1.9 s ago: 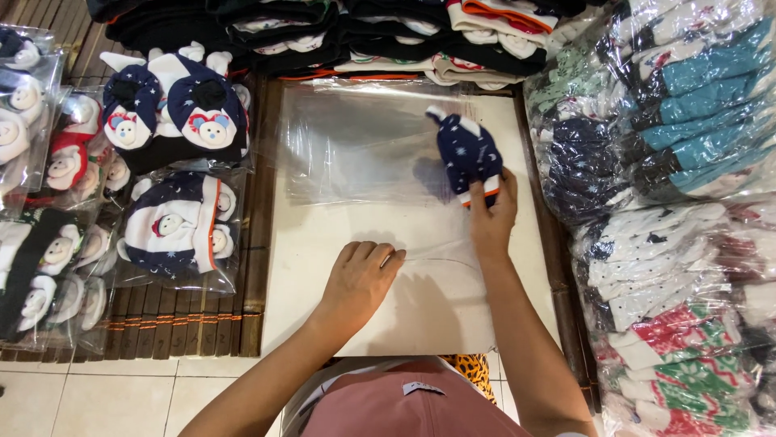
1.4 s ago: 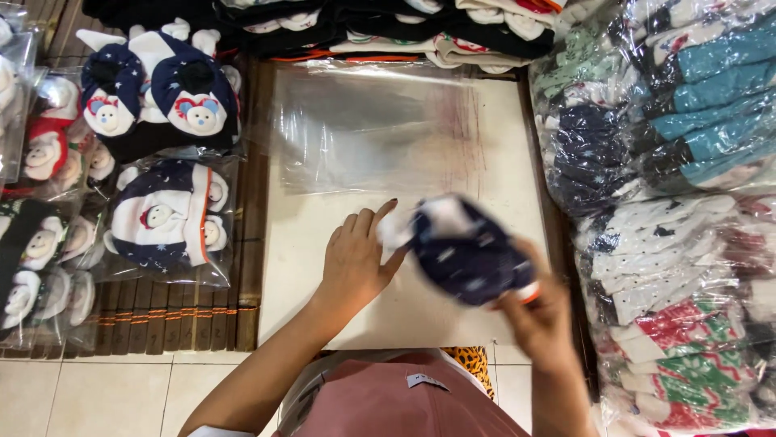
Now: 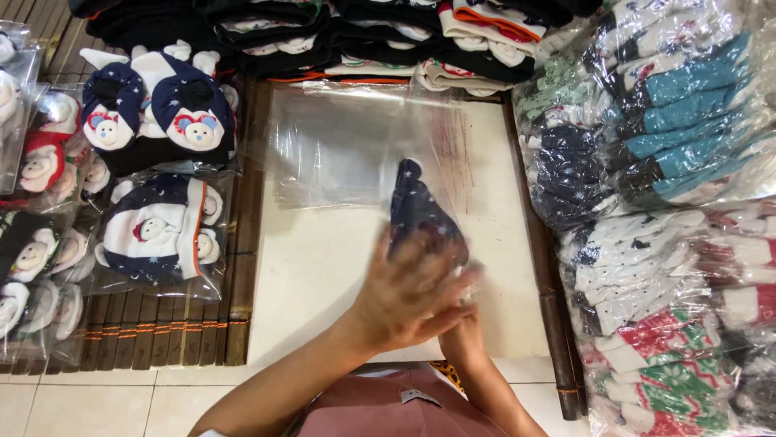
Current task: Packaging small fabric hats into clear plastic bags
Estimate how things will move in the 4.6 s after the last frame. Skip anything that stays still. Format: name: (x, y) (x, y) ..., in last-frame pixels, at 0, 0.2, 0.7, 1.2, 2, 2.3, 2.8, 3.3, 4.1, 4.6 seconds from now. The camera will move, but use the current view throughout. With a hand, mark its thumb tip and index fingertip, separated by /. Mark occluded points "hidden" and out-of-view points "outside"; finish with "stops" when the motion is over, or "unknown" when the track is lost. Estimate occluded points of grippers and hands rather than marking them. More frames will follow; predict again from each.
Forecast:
navy and white hat with orange trim and tucked-in booties: (422, 221) (431, 225) (416, 205) (376, 227) (383, 225) (383, 225) (380, 219) (381, 181) (383, 209) (383, 209)
clear plastic bag: (424, 200) (423, 209) (428, 220) (380, 234) (387, 242) (387, 247) (386, 232) (383, 194) (389, 243) (389, 243)
left hand: (471, 303)/(470, 264) (423, 297)/(417, 229) (363, 269)/(374, 237) (345, 281)/(333, 240) (368, 314)/(349, 271) (351, 302)/(347, 272) (336, 267)/(333, 225) (324, 249)/(332, 212) (387, 228)/(385, 180) (387, 252)/(378, 194)
right hand: (445, 283)/(432, 264) (458, 270)/(432, 259) (418, 255)/(437, 218) (373, 278)/(374, 240) (453, 296)/(470, 263) (415, 316)/(456, 245) (443, 244)/(441, 227) (455, 224)/(448, 213) (396, 207)/(407, 165) (390, 228)/(403, 184)

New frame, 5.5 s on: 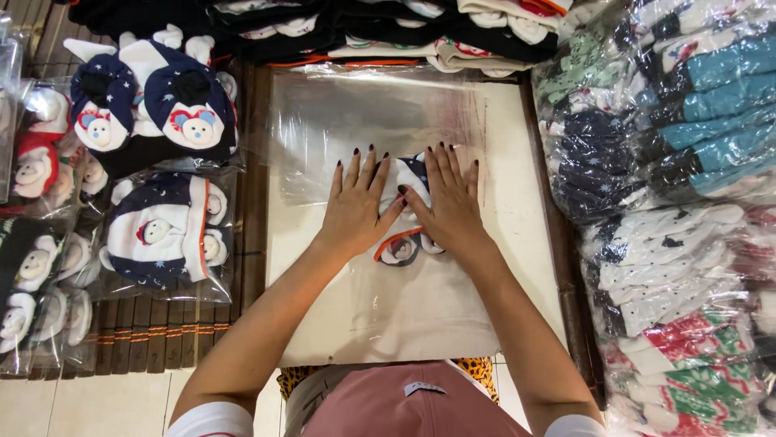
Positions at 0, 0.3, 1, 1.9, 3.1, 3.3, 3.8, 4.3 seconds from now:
navy and white hat with orange trim and tucked-in booties: (403, 204) (403, 204) (403, 204) (403, 204) (415, 188) (415, 200) stops
clear plastic bag: (410, 240) (410, 240) (410, 240) (410, 240) (416, 194) (417, 208) (414, 209) (410, 205)
left hand: (404, 202)/(387, 158) (408, 204)/(379, 163) (391, 233)/(384, 182) (340, 277)/(344, 265) (342, 230)/(341, 221) (341, 255)/(346, 238) (348, 247)/(344, 223) (359, 253)/(350, 210)
right hand: (407, 191)/(427, 151) (409, 192)/(429, 157) (422, 228)/(452, 169) (496, 270)/(493, 262) (501, 231)/(500, 227) (493, 252)/(495, 248) (485, 245)/(486, 235) (461, 230)/(465, 219)

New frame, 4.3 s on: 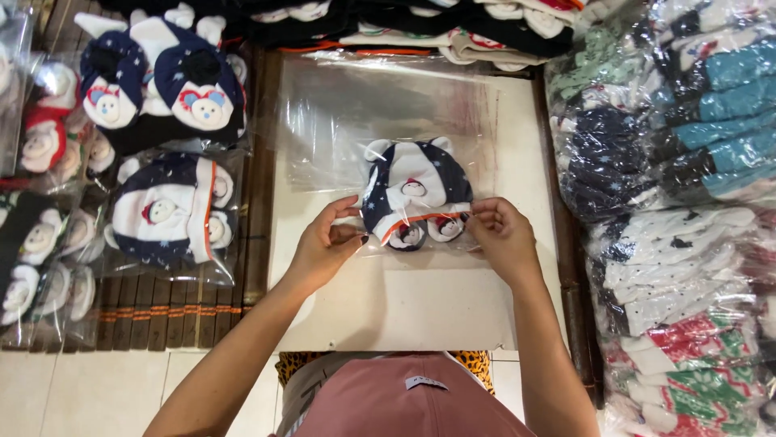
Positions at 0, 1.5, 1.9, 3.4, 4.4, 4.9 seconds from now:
navy and white hat with orange trim and tucked-in booties: (415, 191) (118, 208) (146, 201) stops
clear plastic bag: (416, 195) (125, 212) (151, 207) stops
navy and white hat with black brim: (155, 87) (155, 87) (155, 87) outside (430, 168) (414, 169)
navy bootie with bear face: (198, 87) (198, 87) (198, 87) hidden (451, 179) (442, 176)
navy bootie with bear face: (112, 81) (112, 81) (112, 81) hidden (411, 162) (377, 154)
left hand: (363, 243)/(355, 199) (132, 255)/(53, 259) (95, 230)/(60, 242) outside (407, 210)/(404, 166) (402, 211)/(396, 169)
right hand: (467, 222)/(471, 211) (470, 262)/(474, 236) (474, 263)/(477, 244) (494, 255)/(489, 241) (496, 246)/(492, 233) (427, 198)/(434, 173)

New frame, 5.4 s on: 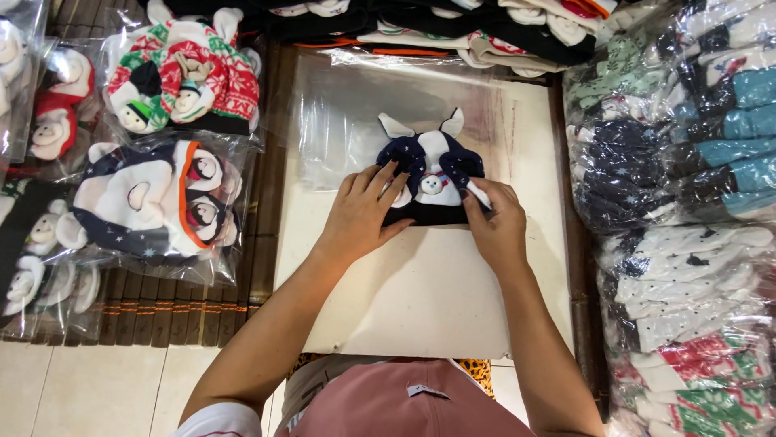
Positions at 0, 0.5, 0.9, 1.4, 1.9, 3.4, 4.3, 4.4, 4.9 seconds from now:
navy bootie with bear face: (466, 177) (521, 164) (409, 200) (410, 214) hidden hidden hidden hidden hidden
navy bootie with bear face: (399, 168) (399, 168) (399, 168) (399, 168) (399, 168) (400, 184) (476, 180) (450, 198) (437, 195)
left hand: (412, 221)/(407, 171) (413, 204)/(413, 196) (399, 189)/(395, 186) (401, 189)/(397, 179) (425, 230)/(416, 194) (390, 203)/(374, 147) (416, 200)/(410, 200) (412, 197)/(408, 197) (406, 196)/(404, 196)
right hand: (467, 197)/(468, 184) (532, 176)/(537, 171) (427, 225)/(410, 223) (409, 226)/(401, 224) (450, 216)/(445, 211) (414, 222)/(421, 189) (470, 201)/(490, 188) (438, 221)/(448, 198) (432, 214)/(435, 204)

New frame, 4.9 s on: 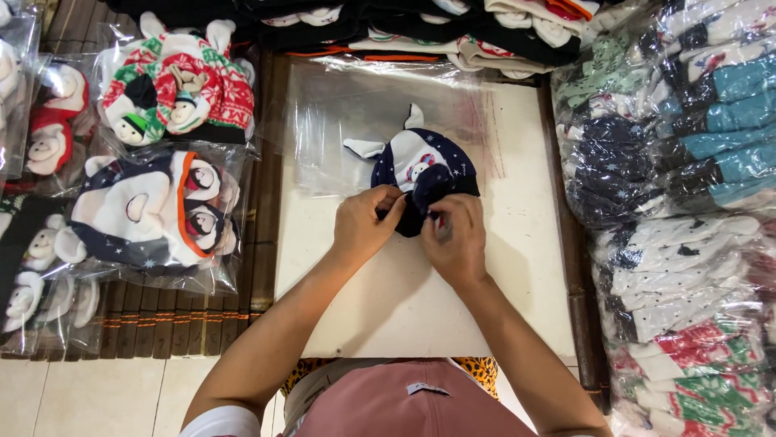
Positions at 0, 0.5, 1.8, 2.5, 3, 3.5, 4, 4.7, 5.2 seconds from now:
navy and white hat with black brim: (420, 174) (427, 171) (426, 178) (427, 177) (421, 175) (425, 181) (428, 163) (468, 158) (551, 137)
navy bootie with bear face: (434, 197) (419, 224) (419, 229) (419, 229) (416, 229) (421, 231) (434, 221) hidden hidden
clear plastic bag: hidden hidden hidden hidden hidden hidden (407, 133) (401, 137) (395, 160)
left hand: (404, 199)/(402, 199) (421, 206)/(419, 201) (425, 236)/(418, 188) (406, 205)/(410, 177) (404, 208)/(369, 188) (407, 209)/(380, 187) (414, 186)/(397, 140) (435, 188)/(423, 147) (372, 197)/(402, 194)
right hand: (431, 215)/(433, 206) (410, 232)/(418, 222) (455, 223)/(466, 205) (453, 225)/(461, 212) (459, 182)/(482, 179) (447, 192)/(473, 178) (421, 220)/(437, 176) (484, 175)/(485, 166) (565, 164)/(550, 169)

